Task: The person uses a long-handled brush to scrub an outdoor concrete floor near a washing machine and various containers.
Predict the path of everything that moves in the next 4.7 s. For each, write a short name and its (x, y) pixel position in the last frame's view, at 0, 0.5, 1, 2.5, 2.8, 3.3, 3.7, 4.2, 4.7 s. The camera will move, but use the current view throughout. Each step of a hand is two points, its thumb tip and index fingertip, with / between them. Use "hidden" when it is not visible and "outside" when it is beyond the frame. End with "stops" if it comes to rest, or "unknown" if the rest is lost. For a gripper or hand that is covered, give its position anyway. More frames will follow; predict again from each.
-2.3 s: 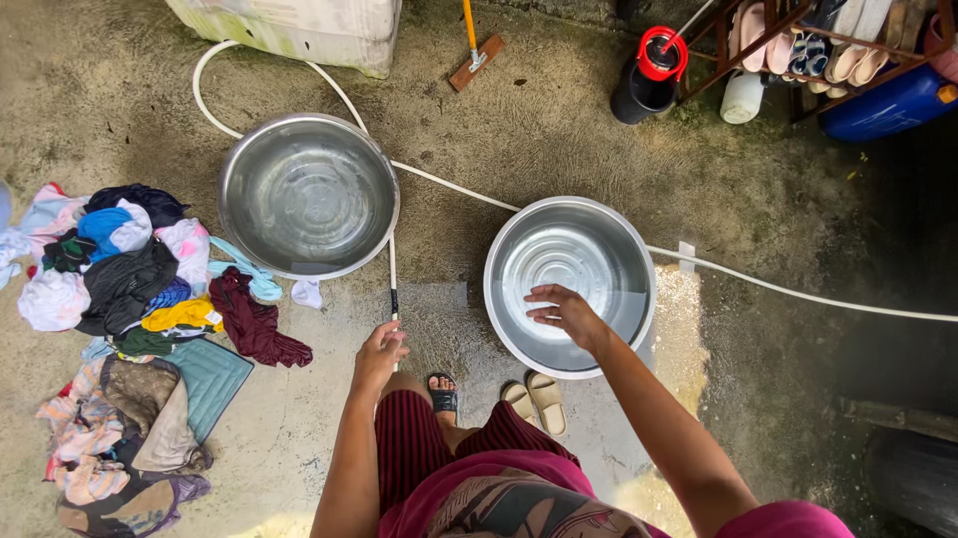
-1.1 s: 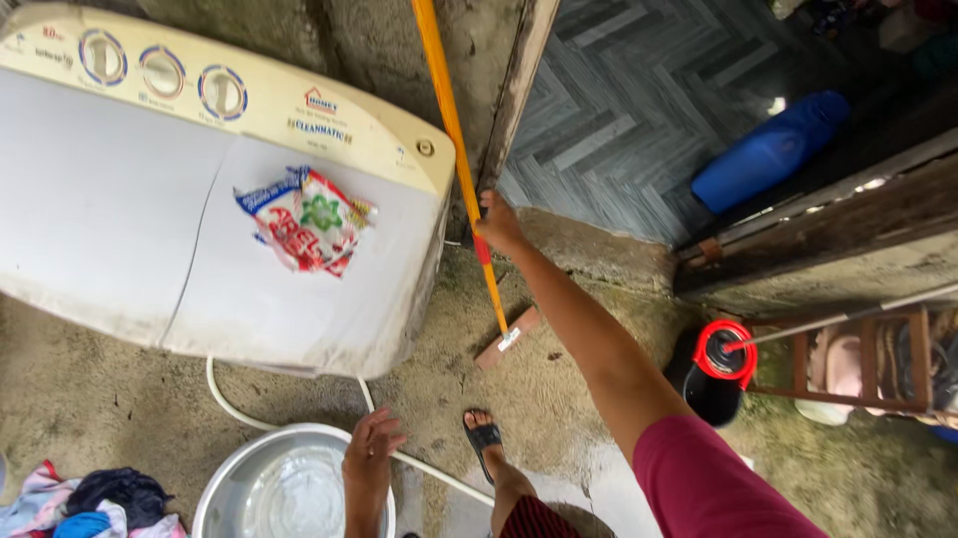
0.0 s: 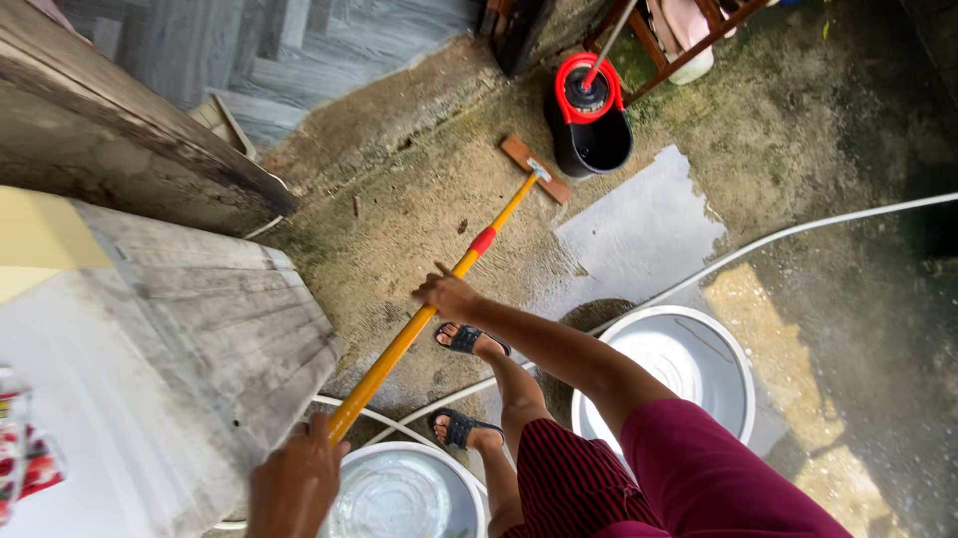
long-handled scrub brush with yellow pole: (464, 265) (466, 249) (445, 234) (374, 242) (308, 162) (329, 91) (157, 179) (213, 127) (320, 145)
left hand: (346, 435)/(321, 411) (372, 420)/(362, 374) (354, 389)/(345, 357) (210, 345)/(192, 332) (142, 175)/(158, 206) (261, 86)/(246, 117) outside (57, 115)/(53, 146) (104, 230)/(111, 263)
right hand: (437, 310)/(415, 298) (405, 304)/(414, 304) (407, 287)/(405, 281) (336, 278)/(349, 271) (356, 195)/(363, 199) (384, 155)/(394, 155) (194, 242)/(205, 236) (309, 192)/(327, 186) (292, 223)/(316, 230)

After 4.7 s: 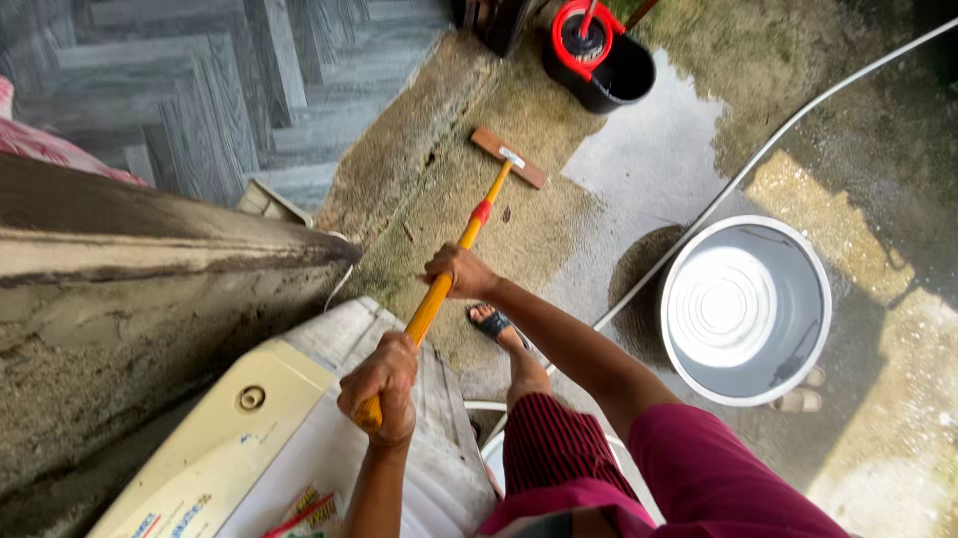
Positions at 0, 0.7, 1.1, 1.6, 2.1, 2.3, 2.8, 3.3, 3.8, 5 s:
long-handled scrub brush with yellow pole: (473, 229) (484, 216) (502, 235) (466, 391) outside outside (616, 491) (604, 486) (617, 475) (648, 419)
left hand: (398, 365)/(398, 384) (413, 345)/(416, 366) (457, 341)/(452, 359) (435, 500)/(429, 495) outside outside outside outside (709, 519)/(680, 513) (733, 452)/(710, 449)
right hand: (420, 282)/(440, 280) (441, 256)/(452, 255) (458, 267)/(468, 263) (464, 357)/(430, 340) outside (595, 513)/(597, 502) (613, 470)/(619, 468) (655, 499)/(654, 497) (648, 488)/(650, 480) (678, 443)/(694, 445)

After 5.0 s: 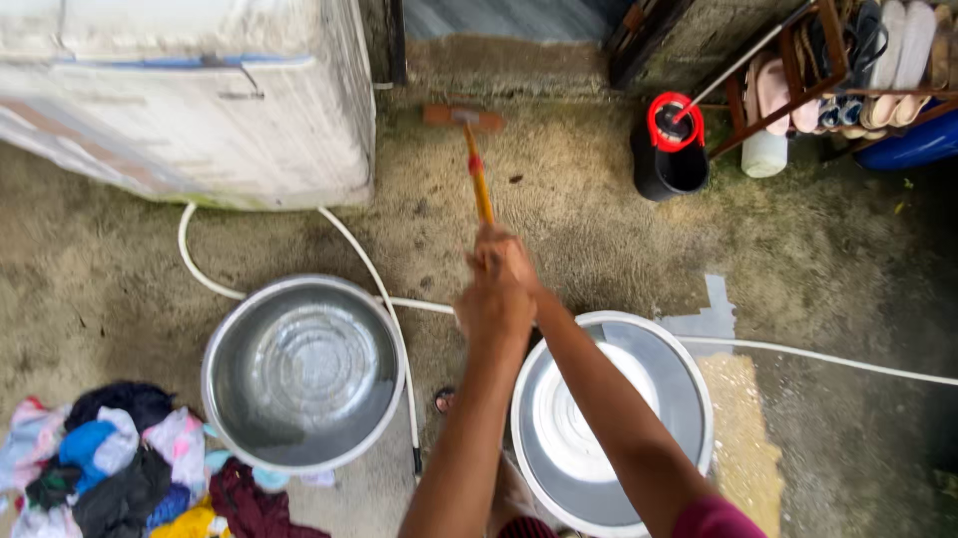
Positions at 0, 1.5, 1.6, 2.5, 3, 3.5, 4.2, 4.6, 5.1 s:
long-handled scrub brush with yellow pole: (477, 176) (561, 163) (563, 183) (521, 250) outside hidden hidden outside outside
left hand: (510, 274)/(494, 265) (601, 284)/(576, 260) (599, 291)/(576, 265) (537, 309)/(520, 299) unknown
right hand: (474, 275)/(484, 279) (553, 232)/(562, 233) (550, 261)/(558, 261) (483, 281)/(502, 289) outside unknown

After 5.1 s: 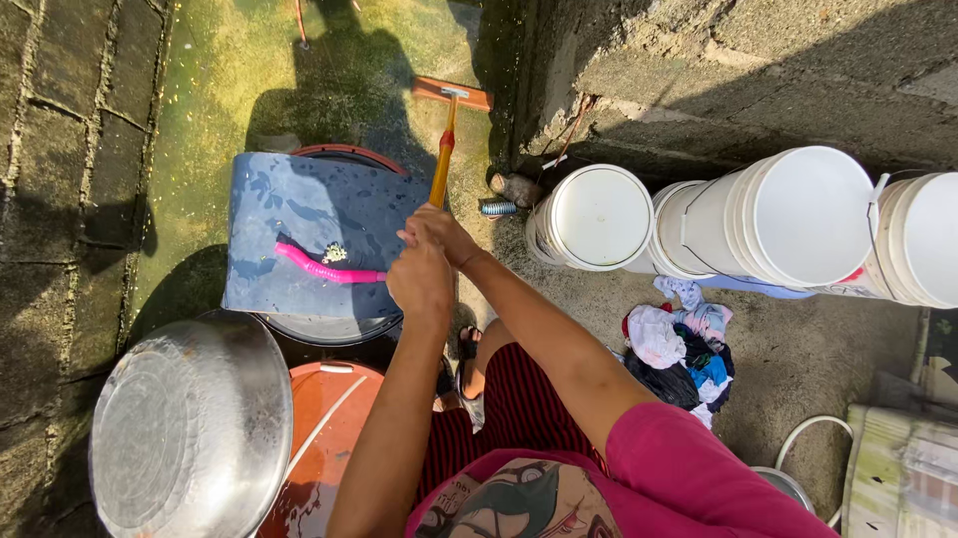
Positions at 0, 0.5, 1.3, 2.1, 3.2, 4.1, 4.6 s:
long-handled scrub brush with yellow pole: (445, 154) (449, 104) outside outside outside outside outside
left hand: (437, 249)/(418, 244) (443, 226)/(429, 216) (479, 92)/(468, 92) outside (498, 3)/outside outside outside
right hand: (402, 246)/(422, 247) (430, 232)/(421, 226) (443, 96)/(462, 90) outside (469, 1)/outside (449, 2)/outside outside

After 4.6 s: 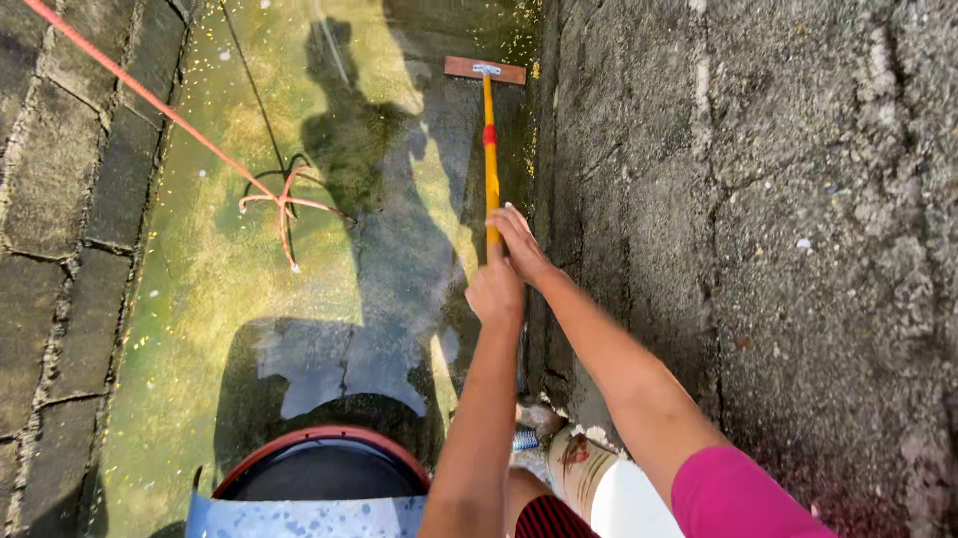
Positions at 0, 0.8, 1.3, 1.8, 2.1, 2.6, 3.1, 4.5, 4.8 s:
long-handled scrub brush with yellow pole: (491, 154) (419, 375) (428, 312) (437, 325) (428, 300) (435, 289) (436, 214) outside outside
left hand: (508, 264)/(497, 250) outside (467, 471)/(452, 451) (457, 517)/(434, 487) (426, 473)/(410, 443) (438, 451)/(425, 423) (447, 363)/(432, 334) (449, 125)/(438, 113) (475, 93)/(463, 77)
right hand: (500, 254)/(491, 227) outside (432, 450)/(447, 441) (426, 484)/(438, 479) (403, 432)/(419, 426) (419, 413)/(435, 407) (420, 343)/(439, 337) (422, 109)/(436, 110) (444, 84)/(459, 82)

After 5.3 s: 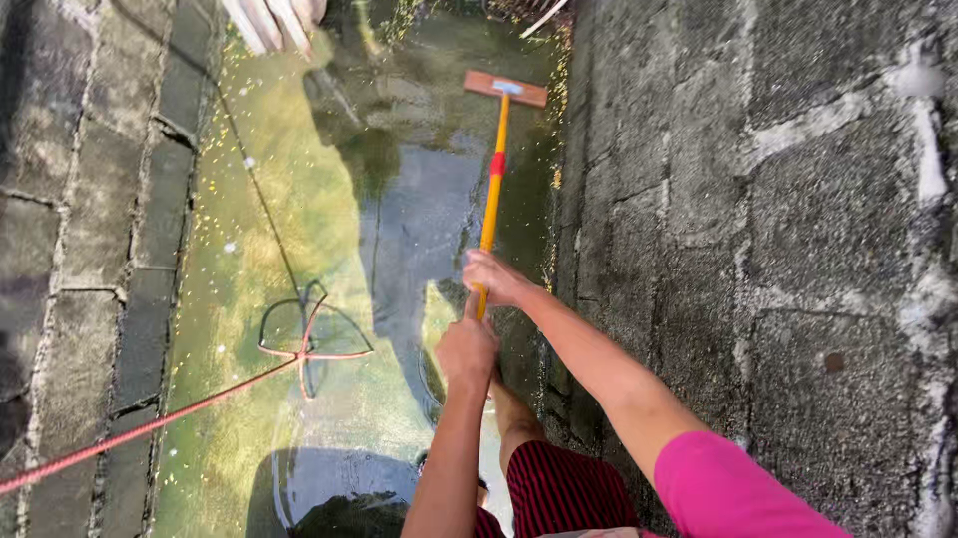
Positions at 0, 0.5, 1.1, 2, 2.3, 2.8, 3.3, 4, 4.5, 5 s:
long-handled scrub brush with yellow pole: (495, 181) (495, 256) (499, 115) (425, 94) (402, 181) (372, 182) (363, 111) (377, 152) (398, 144) (443, 211)
left hand: (487, 324)/(473, 299) (494, 432)/(476, 398) (489, 246)/(474, 228) (441, 211)/(431, 199) (395, 334)/(379, 309) (409, 331)/(393, 305) (390, 232)/(381, 225) (394, 285)/(380, 275) (411, 285)/(399, 274) (411, 378)/(402, 357)
right hand: (468, 300)/(477, 292) (463, 395)/(480, 398) (465, 239)/(473, 237) (428, 207)/(431, 206) (390, 316)/(391, 310) (383, 303)/(395, 305) (372, 219)/(371, 219) (375, 280)/(386, 274) (390, 275)/(399, 270) (403, 370)/(411, 355)

